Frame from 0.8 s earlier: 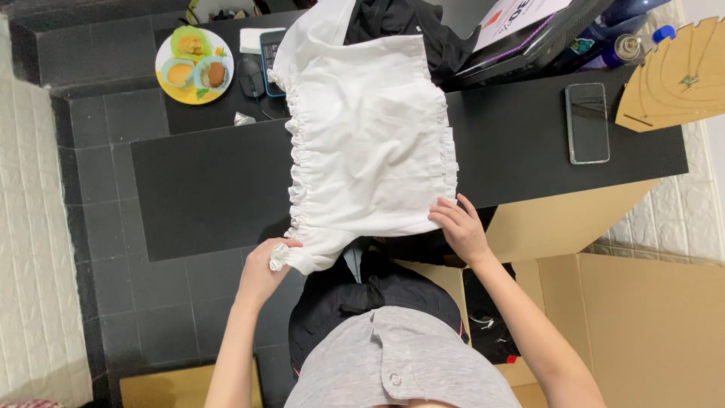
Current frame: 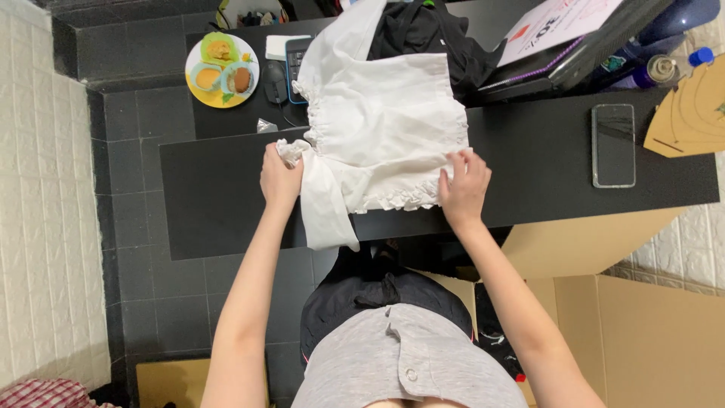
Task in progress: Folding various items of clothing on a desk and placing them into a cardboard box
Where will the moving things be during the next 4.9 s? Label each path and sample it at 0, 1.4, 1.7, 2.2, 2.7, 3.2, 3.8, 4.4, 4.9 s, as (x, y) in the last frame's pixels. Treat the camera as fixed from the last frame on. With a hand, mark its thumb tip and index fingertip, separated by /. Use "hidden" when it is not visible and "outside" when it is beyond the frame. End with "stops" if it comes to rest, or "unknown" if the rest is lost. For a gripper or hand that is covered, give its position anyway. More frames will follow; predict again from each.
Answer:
white ruffled blouse: (379, 130) (379, 119) (380, 120) (375, 138) (373, 150) (376, 150) (368, 152) (382, 181) (376, 179)
left hand: (300, 158)/(280, 147) (315, 201)/(317, 171) (326, 193)/(341, 174) (329, 184)/(330, 166) (331, 68)/(312, 66) (321, 51)/(319, 50) (303, 160)/(293, 155) (331, 213)/(336, 210) (313, 222)/(336, 204)
right hand: (440, 172)/(445, 158) (431, 199)/(437, 177) (441, 189)/(423, 171) (419, 211)/(425, 186) (408, 100)/(410, 84) (413, 96)/(411, 82) (428, 149)/(425, 142) (346, 200)/(311, 194) (352, 174)/(347, 173)

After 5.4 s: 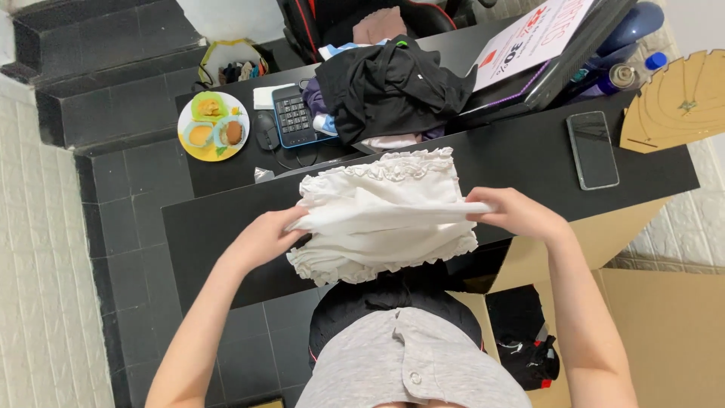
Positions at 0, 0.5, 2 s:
white ruffled blouse: (385, 215) (380, 214) (382, 201)
left hand: (305, 232)/(311, 217) (350, 214)/(347, 174) (388, 219)/(384, 188)
right hand: (471, 218)/(464, 207) (442, 185)/(458, 161) (402, 232)/(390, 213)

